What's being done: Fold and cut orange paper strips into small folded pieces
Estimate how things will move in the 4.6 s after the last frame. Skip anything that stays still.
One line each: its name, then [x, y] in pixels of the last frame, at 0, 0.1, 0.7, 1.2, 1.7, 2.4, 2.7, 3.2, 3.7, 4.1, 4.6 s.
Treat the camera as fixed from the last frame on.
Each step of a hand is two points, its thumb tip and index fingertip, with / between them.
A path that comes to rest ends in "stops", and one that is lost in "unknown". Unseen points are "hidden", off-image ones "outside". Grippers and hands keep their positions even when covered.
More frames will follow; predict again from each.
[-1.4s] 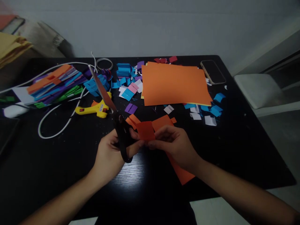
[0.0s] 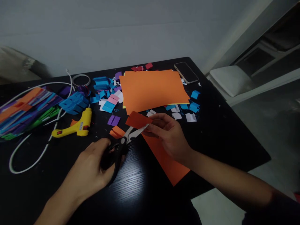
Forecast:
black-handled scissors: [123, 141] [125, 143] [128, 144] [128, 143] [129, 143] [128, 142] [126, 140] [119, 127] [120, 129] stops
small folded orange paper piece: [145, 124] [146, 127] [149, 129] [149, 129] [148, 129] [147, 129] [144, 129] [138, 138] [132, 148] [130, 153] [130, 150]
left hand: [121, 155]/[111, 157] [121, 155]/[113, 156] [119, 158]/[117, 158] [121, 158]/[116, 163] [121, 158]/[115, 165] [119, 159]/[116, 165] [121, 157]/[113, 167] [113, 142]/[107, 139] [115, 150]/[117, 142] [127, 154]/[128, 155] [128, 155]/[128, 148]
right hand: [147, 126]/[151, 119] [146, 129]/[150, 121] [146, 131]/[150, 123] [147, 128]/[149, 123] [146, 127]/[150, 122] [147, 126]/[149, 123] [146, 125]/[148, 122] [143, 135]/[143, 133] [135, 152]/[139, 145] [131, 156]/[135, 150] [131, 156]/[133, 145]

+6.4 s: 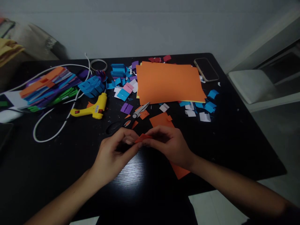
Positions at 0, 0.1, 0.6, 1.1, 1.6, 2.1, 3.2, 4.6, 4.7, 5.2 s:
left hand: [141, 143]/[138, 140] [141, 142]/[139, 138] [139, 143]/[139, 134] [140, 146]/[139, 150] [140, 145]/[140, 149] [140, 144]/[139, 149] [139, 142]/[138, 147] [140, 146]/[140, 150] [141, 145]/[140, 151] [142, 145]/[137, 153]
right hand: [142, 144]/[145, 137] [143, 143]/[145, 138] [142, 144]/[145, 147] [144, 149]/[145, 148] [143, 147]/[145, 146] [144, 145]/[147, 146] [145, 142]/[148, 142] [141, 148]/[142, 146] [141, 145]/[143, 143] [142, 142]/[142, 136]

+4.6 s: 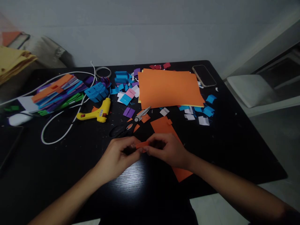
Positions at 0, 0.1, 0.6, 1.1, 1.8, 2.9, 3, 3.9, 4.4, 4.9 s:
small folded orange paper piece: [142, 145] [142, 144] [143, 142] [145, 140] [143, 140] [143, 141] [143, 142] [117, 120] [119, 119] [116, 121]
long orange paper strip: [172, 151] [172, 151] [172, 151] [172, 151] [172, 151] [172, 151] [172, 151] [172, 151] [173, 143] [174, 143]
left hand: [142, 148]/[141, 153] [143, 147]/[141, 153] [143, 147]/[139, 156] [143, 146]/[143, 133] [142, 145]/[144, 134] [142, 148]/[143, 129] [143, 146]/[144, 132] [119, 122]/[115, 112] [122, 125]/[124, 122] [126, 126]/[123, 130]
right hand: [142, 150]/[144, 149] [143, 147]/[144, 146] [144, 145]/[144, 139] [147, 140]/[145, 135] [146, 140]/[146, 132] [145, 142]/[150, 135] [144, 145]/[150, 135] [164, 127]/[157, 116] [171, 119]/[161, 115] [164, 118]/[161, 113]

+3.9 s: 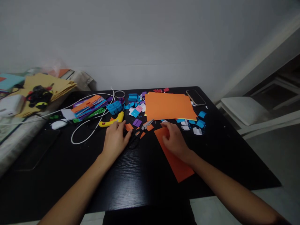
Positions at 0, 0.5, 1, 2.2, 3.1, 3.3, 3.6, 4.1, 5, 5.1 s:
long orange paper strip: [173, 154] [174, 150] [174, 150] [167, 189] [167, 188] [165, 183] [162, 168] [141, 167] stops
tiny orange paper scrap: hidden hidden hidden hidden hidden [167, 123] [174, 120] stops
left hand: [130, 129]/[127, 122] [132, 132]/[133, 130] [135, 132]/[133, 136] [153, 164]/[153, 152] [155, 161]/[158, 161] [153, 154]/[158, 155] [149, 146]/[150, 143] [143, 134]/[140, 133] [145, 140]/[152, 142] [145, 140]/[152, 143]
right hand: [166, 135]/[159, 126] [171, 129]/[163, 125] [165, 128]/[163, 124] [152, 139]/[148, 137] [164, 130]/[170, 146] [162, 126]/[163, 130] [146, 139]/[147, 142] [148, 141]/[149, 135] [150, 138]/[153, 137] [151, 138]/[153, 137]

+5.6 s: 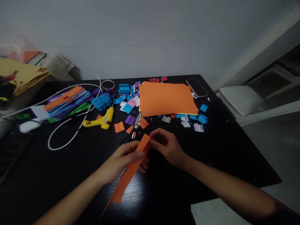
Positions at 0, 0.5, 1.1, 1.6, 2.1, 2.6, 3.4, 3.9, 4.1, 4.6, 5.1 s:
long orange paper strip: [129, 172] [126, 174] [123, 183] [121, 185] [121, 184] [119, 182] [120, 185] stops
left hand: [146, 153]/[149, 151] [150, 154]/[147, 155] [147, 148]/[144, 155] [146, 147]/[143, 155] [146, 147]/[141, 153] [146, 150]/[141, 156] stops
right hand: [147, 142]/[149, 140] [147, 141]/[149, 143] [145, 149]/[147, 154] [144, 152]/[145, 151] [144, 152]/[143, 148] [144, 154]/[143, 150] [144, 156]/[144, 153] [144, 155]/[143, 151] [144, 154]/[143, 151] stops

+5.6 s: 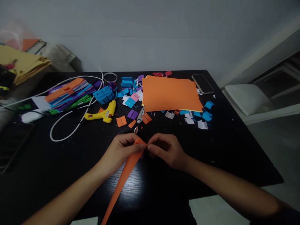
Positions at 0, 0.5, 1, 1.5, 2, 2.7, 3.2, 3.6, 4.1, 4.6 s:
long orange paper strip: [122, 179] [131, 177] [133, 174] [132, 176] [131, 121] [159, 171] [159, 170] [163, 170] [166, 169] [166, 169]
left hand: [147, 145]/[143, 150] [145, 139]/[146, 149] [146, 140]/[146, 147] [148, 145]/[145, 154] [110, 114]/[109, 119] [149, 147]/[145, 154] [149, 148]/[144, 157] [148, 150]/[145, 149] [144, 150]/[148, 143] [144, 150]/[148, 144]
right hand: [147, 147]/[148, 149] [148, 145]/[150, 148] [150, 143]/[152, 145] [150, 135]/[153, 140] [160, 126]/[162, 131] [147, 143]/[148, 140] [148, 143]/[146, 137] [147, 145]/[146, 138] stops

